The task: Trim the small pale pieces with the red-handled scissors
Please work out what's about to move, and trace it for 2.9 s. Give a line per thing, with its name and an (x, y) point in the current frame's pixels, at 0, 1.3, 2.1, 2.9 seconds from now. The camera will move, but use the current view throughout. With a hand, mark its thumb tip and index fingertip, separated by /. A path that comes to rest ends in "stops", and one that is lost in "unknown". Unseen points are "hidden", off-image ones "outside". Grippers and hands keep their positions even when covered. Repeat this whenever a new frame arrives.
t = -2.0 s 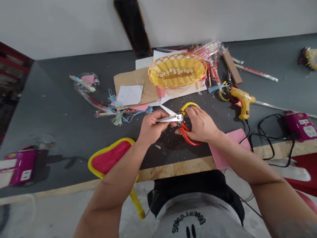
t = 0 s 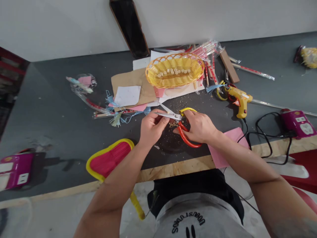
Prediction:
left hand: (171, 116)/(170, 119) (171, 117)/(171, 124) (172, 120)/(168, 126) (171, 116)/(169, 121)

